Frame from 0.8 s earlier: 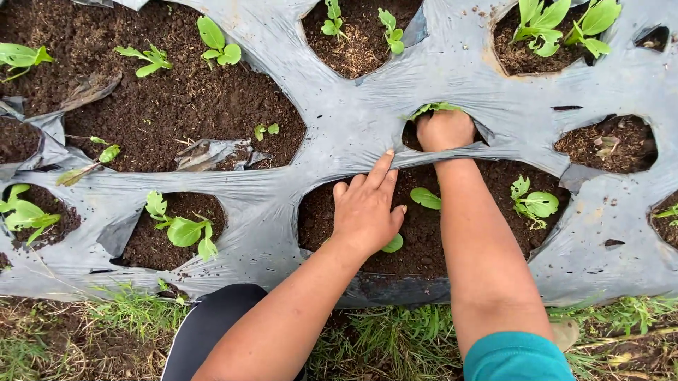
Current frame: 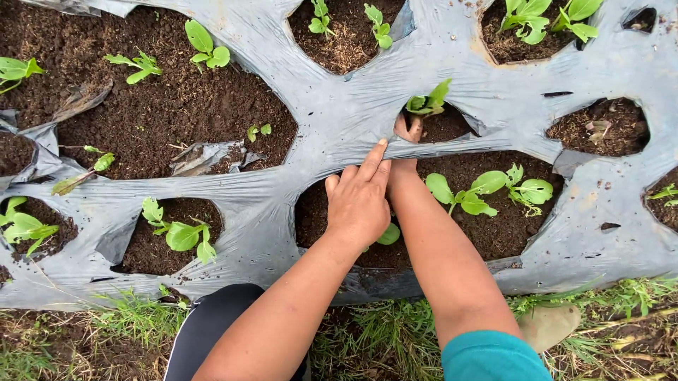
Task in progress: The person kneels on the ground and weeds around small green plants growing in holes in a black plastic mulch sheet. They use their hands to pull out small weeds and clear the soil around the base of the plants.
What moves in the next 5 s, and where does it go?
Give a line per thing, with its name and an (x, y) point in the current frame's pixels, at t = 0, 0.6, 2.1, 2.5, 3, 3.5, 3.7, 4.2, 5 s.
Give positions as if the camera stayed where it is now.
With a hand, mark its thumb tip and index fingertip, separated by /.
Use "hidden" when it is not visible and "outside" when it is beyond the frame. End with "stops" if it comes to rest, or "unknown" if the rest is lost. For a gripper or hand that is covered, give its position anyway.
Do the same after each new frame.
seedling with ragged drooping leaves: (430, 102) (454, 134) (423, 118) (428, 122) stops
left hand: (375, 201)/(386, 162) (431, 164)/(433, 150) (415, 144)/(413, 113) (400, 127)/(406, 99) (357, 119)/(369, 96) (334, 176)/(347, 154) (329, 185)/(344, 167) (347, 259)/(371, 213) (370, 233)/(377, 234)
right hand: (384, 140)/(386, 125) (466, 156)/(458, 147) (438, 160)/(433, 142) (451, 183)/(454, 167) (373, 200)/(390, 163) (327, 206)/(331, 182) (320, 241)/(313, 229) (410, 234)/(409, 212) (366, 264)/(359, 257)

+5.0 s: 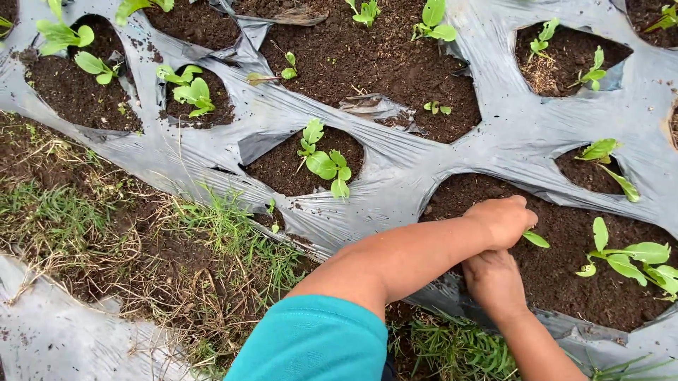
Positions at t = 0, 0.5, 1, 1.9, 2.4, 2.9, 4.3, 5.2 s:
left hand: (515, 230)/(517, 236) (502, 239)/(507, 242) (515, 237)/(520, 239) (582, 310)/(577, 286) (638, 335)/(629, 313) (631, 276)/(633, 262) outside outside
right hand: (472, 262)/(469, 253) (529, 250)/(523, 228) (500, 271)/(500, 256) (612, 256)/(614, 237) (644, 235)/(626, 220) (645, 283)/(635, 269) outside outside

